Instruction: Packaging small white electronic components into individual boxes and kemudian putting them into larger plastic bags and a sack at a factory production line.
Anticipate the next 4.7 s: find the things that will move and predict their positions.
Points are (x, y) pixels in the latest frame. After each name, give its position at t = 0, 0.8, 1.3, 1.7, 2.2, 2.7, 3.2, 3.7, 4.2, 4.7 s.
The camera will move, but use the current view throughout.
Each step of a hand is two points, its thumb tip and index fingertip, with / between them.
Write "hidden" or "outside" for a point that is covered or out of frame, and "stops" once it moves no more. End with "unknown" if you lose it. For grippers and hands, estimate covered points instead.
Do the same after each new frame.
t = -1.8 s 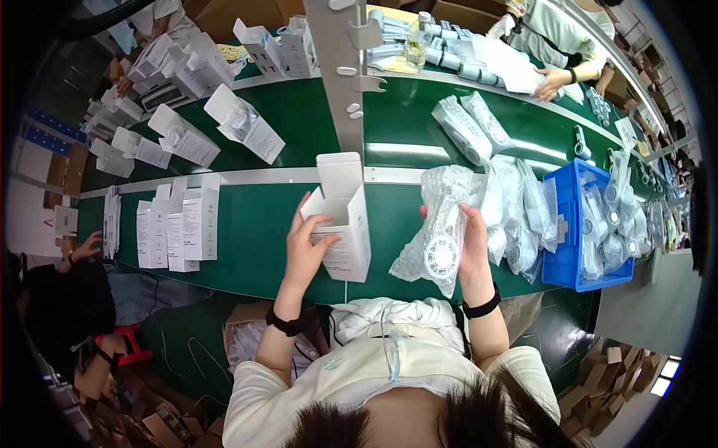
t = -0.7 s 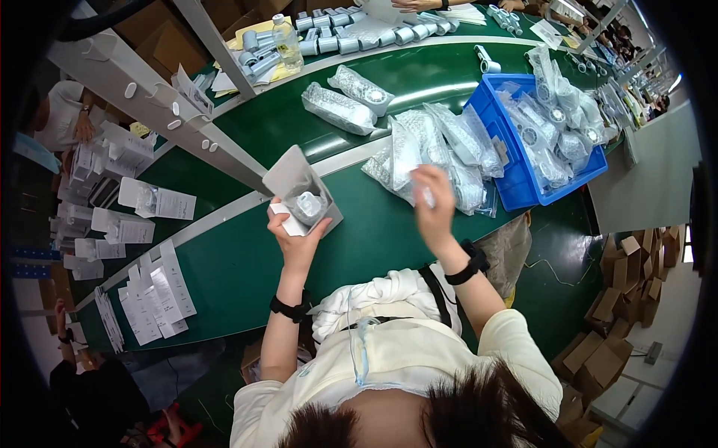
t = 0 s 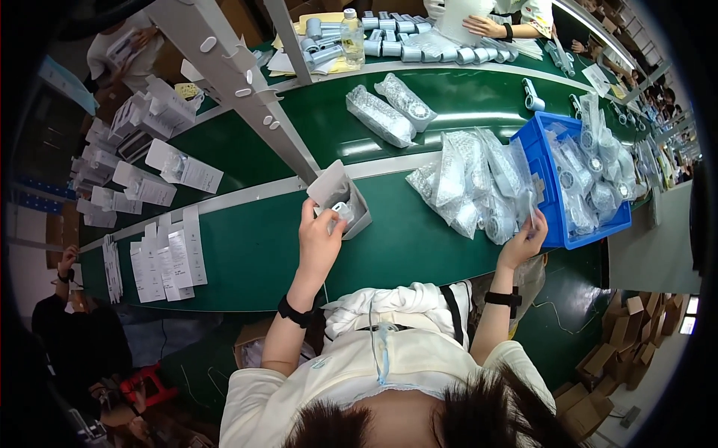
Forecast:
white product box: (342, 207) (331, 203) (222, 210) (175, 176) stops
white product box: (188, 251) (188, 251) (188, 251) (188, 251) (211, 246) (299, 257) (312, 234) (340, 250) (300, 215) (305, 222)
bubble-wrapped handheld fan: (379, 116) (379, 116) (379, 116) (366, 137) (374, 173) (378, 218) (380, 210) (400, 202) (390, 228) (395, 226)
bubble-wrapped handheld fan: (405, 102) (405, 102) (405, 102) (370, 104) (384, 145) (420, 212) (423, 207) stops
small clear accessory bag: (527, 211) (339, 208) hidden hidden hidden hidden hidden hidden hidden hidden
left hand: (344, 222)/(334, 215) (328, 211)/(320, 211) (208, 214)/(203, 216) (220, 145)/(208, 143) (228, 255)/(203, 233) (303, 242)/(284, 218) (331, 236)/(301, 206) (377, 239)/(376, 210) (307, 250)/(284, 222) (148, 266)/(144, 267)
right hand: (524, 216)/(530, 213) (353, 255)/(357, 238) (358, 120)/(371, 92) (363, 127)/(378, 112) (376, 177)/(392, 159) (392, 232)/(390, 207) (389, 226)/(389, 205) (388, 218)/(390, 198) (392, 222)/(390, 200) (402, 229)/(409, 200)

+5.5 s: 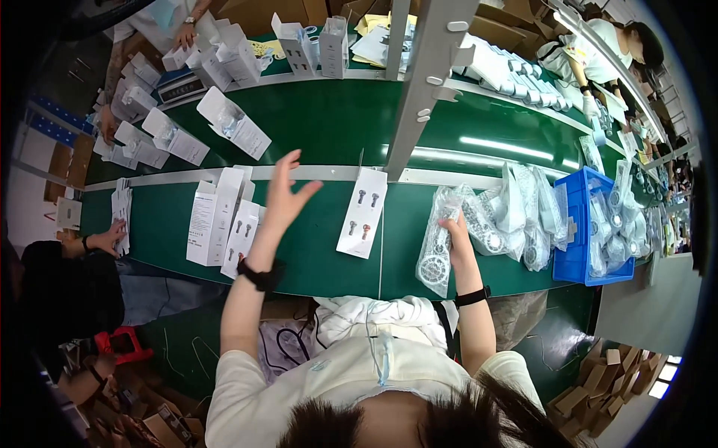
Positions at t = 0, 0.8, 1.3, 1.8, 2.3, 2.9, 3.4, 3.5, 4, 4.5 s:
white product box: (362, 212) (421, 234) (405, 212) (418, 216) (420, 216) (428, 214) (494, 118) (483, 103) (446, 98) (446, 98)
white product box: (241, 239) (241, 239) (241, 239) (241, 239) (241, 239) (241, 239) (281, 245) (321, 246) (421, 201) (414, 217)
bubble-wrapped handheld fan: (439, 241) (473, 191) (410, 212) (422, 218) hidden hidden hidden hidden hidden hidden
bubble-wrapped handheld fan: (480, 222) (480, 222) (480, 222) (480, 222) (480, 222) (480, 222) (480, 222) (480, 222) (473, 203) (501, 182)
small clear accessory bag: hidden hidden hidden (544, 247) (473, 219) (429, 224) hidden hidden hidden hidden
left hand: (316, 183)/(297, 151) (419, 243)/(415, 214) (404, 248)/(395, 227) (416, 253)/(411, 216) (414, 220)/(409, 215) (380, 206)/(371, 190) (297, 250)/(287, 210) (332, 249)/(325, 206) (423, 228)/(413, 204) (437, 231)/(420, 216)
right hand: (442, 224)/(445, 201) (503, 183)/(518, 176) (525, 227)/(529, 217) (524, 243)/(527, 240) (494, 211)/(495, 207) (439, 241)/(445, 202) (481, 137)/(496, 113) (468, 118)/(490, 96) (462, 222)/(472, 198) (456, 177)/(481, 163)

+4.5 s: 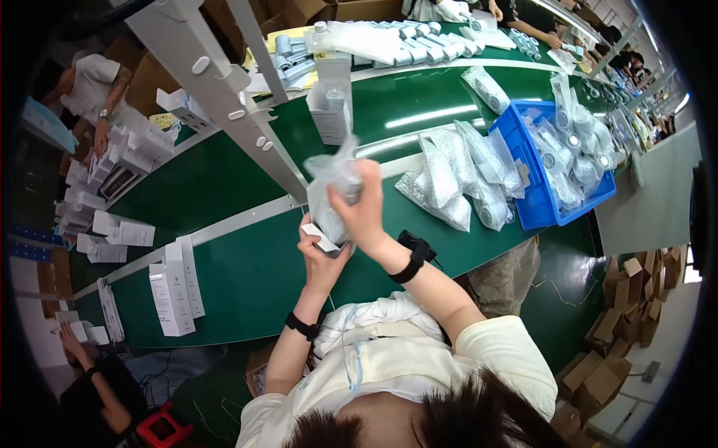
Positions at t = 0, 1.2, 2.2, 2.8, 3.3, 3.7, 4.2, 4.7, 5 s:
white product box: (325, 237) (318, 248) (311, 226) (361, 99) (341, 107) stops
white product box: (168, 298) (168, 298) (176, 288) (299, 273) (317, 267) (330, 257) (358, 215) (329, 227) (331, 223)
bubble-wrapped handheld fan: (334, 190) (322, 249) hidden hidden hidden hidden hidden hidden hidden
bubble-wrapped handheld fan: (486, 88) (486, 88) (486, 88) (486, 88) (486, 88) (426, 71) (421, 106) (332, 226) (332, 217)
bubble-wrapped handheld fan: hidden hidden (439, 170) (439, 170) (439, 170) (439, 170) (440, 173) (441, 177) (419, 182)
small clear accessory bag: hidden (443, 192) (320, 239) hidden hidden hidden hidden hidden hidden
left hand: (352, 243)/(321, 239) (315, 259)/(307, 254) (190, 309)/(154, 287) (295, 264)/(266, 243) (316, 275)/(299, 237) (332, 278)/(326, 236) (367, 216)/(332, 192) (341, 249)/(306, 237) (338, 240)/(304, 226)
right hand: (332, 188)/(349, 163) (460, 204)/(467, 204) (326, 264)/(324, 211) (354, 130)/(376, 96) (460, 102)/(471, 92) (416, 107)/(423, 85) (397, 138)/(431, 103) (443, 202)/(457, 188) (426, 218)/(438, 206)

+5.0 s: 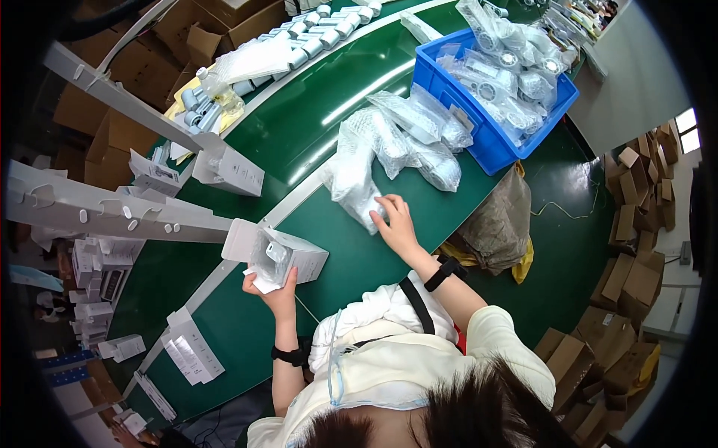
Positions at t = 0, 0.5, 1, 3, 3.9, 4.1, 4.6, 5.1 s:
white product box: (278, 258) hidden hidden (243, 146) (199, 179) stops
white product box: (192, 349) (192, 349) (192, 349) (203, 345) (263, 319) (275, 314) (266, 307) (261, 315)
white product box: hidden hidden (178, 354) (178, 354) (178, 354) (178, 354) (189, 346) (232, 333)
white product box: hidden hidden (166, 366) (166, 366) (166, 366) (166, 366) (170, 353) (209, 340)
bubble-wrapped handheld fan: (352, 179) (326, 164) stops
bubble-wrapped handheld fan: (435, 164) (397, 179) (395, 192) stops
right hand: (378, 210)/(387, 192) (396, 212)/(409, 187) (439, 147)/(452, 143) (250, 166)/(253, 123) (338, 221)/(330, 204) (312, 272)/(304, 248) (282, 293)/(290, 257) (265, 300)/(267, 273)

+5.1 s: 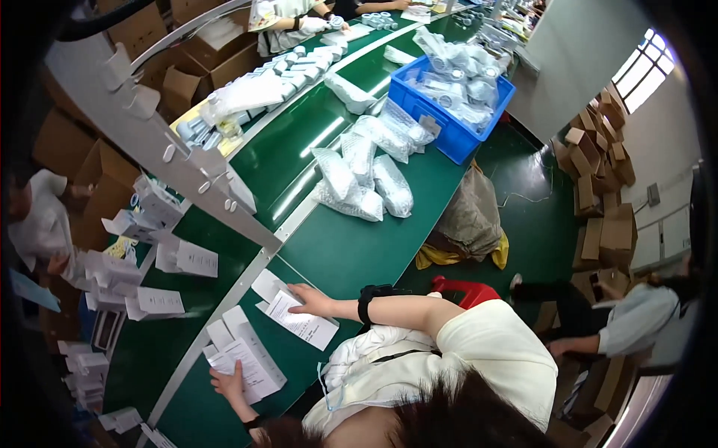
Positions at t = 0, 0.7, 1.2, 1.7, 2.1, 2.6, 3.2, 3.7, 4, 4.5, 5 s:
white product box: (297, 312) (352, 218) (359, 202) (359, 196) (359, 192) (357, 187) (302, 267) (290, 283) (292, 288) (281, 285) (280, 286)
white product box: (254, 358) (278, 337) stops
white product box: (230, 370) (255, 352) stops
bunch of small accessory bags: hidden hidden hidden hidden hidden (483, 94) (333, 254) (338, 277) stops
bunch of small accessory bags: hidden hidden hidden hidden hidden hidden hidden hidden (472, 90) (335, 241) (344, 243)
left hand: (239, 364)/(208, 369) (364, 242)/(304, 219) (364, 207)/(313, 195) unknown
right hand: (289, 309)/(285, 284) (392, 209)/(380, 180) (475, 115)/(477, 116) (472, 121)/(478, 124) (466, 122)/(472, 130) (483, 96)/(478, 87) (345, 248)/(334, 235) (464, 106)/(477, 93) (469, 101)/(474, 91) (350, 248)/(338, 241) (332, 212)/(324, 196)

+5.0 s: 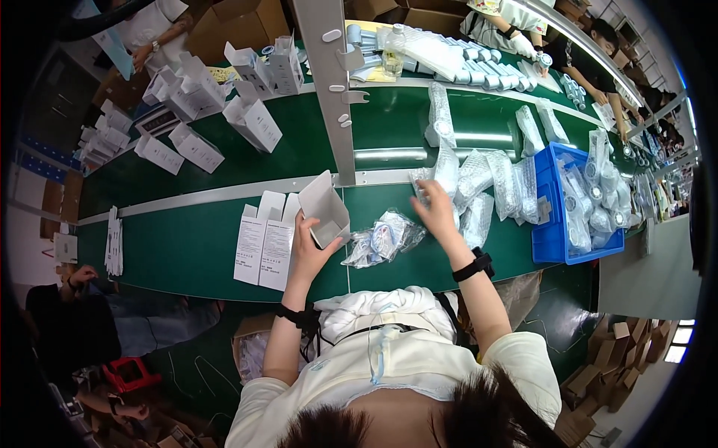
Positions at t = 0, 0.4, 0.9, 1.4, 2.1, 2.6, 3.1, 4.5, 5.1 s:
white product box: (323, 214) (371, 203) (380, 195) (365, 208) (355, 200) (347, 203) (336, 200) (409, 157) (416, 138)
white product box: (278, 249) (278, 249) (278, 249) (278, 249) (278, 249) (278, 249) (278, 249) (299, 238) (320, 226)
bubble-wrapped handheld fan: (439, 114) (439, 114) (439, 117) (404, 158) (367, 197) (351, 202) (335, 200) hidden hidden
bubble-wrapped handheld fan: (528, 131) (528, 131) (528, 131) (528, 131) (528, 131) (528, 131) (528, 131) (528, 131) (470, 143)
bubble-wrapped handheld fan: (445, 170) (445, 170) (445, 170) (445, 170) (445, 170) (465, 180) (475, 211) hidden hidden
bubble-wrapped handheld fan: (426, 190) (426, 190) (426, 190) (426, 190) (426, 190) (454, 229) (461, 231) hidden hidden
left hand: (341, 239)/(318, 221) (378, 227)/(365, 201) (388, 217)/(372, 188) (391, 212)/(365, 191) (377, 228)/(354, 207) (357, 227)/(334, 206) (338, 219)/(329, 207) (301, 243)/(284, 221) (317, 240)/(280, 209)
right hand: (417, 200)/(422, 183) (437, 127)/(448, 115) (444, 118)/(452, 106) (392, 172)/(436, 147) (375, 220)/(368, 202) (444, 209)/(443, 197) (400, 246)/(391, 232) (416, 170)/(423, 134) (468, 138)/(477, 116)

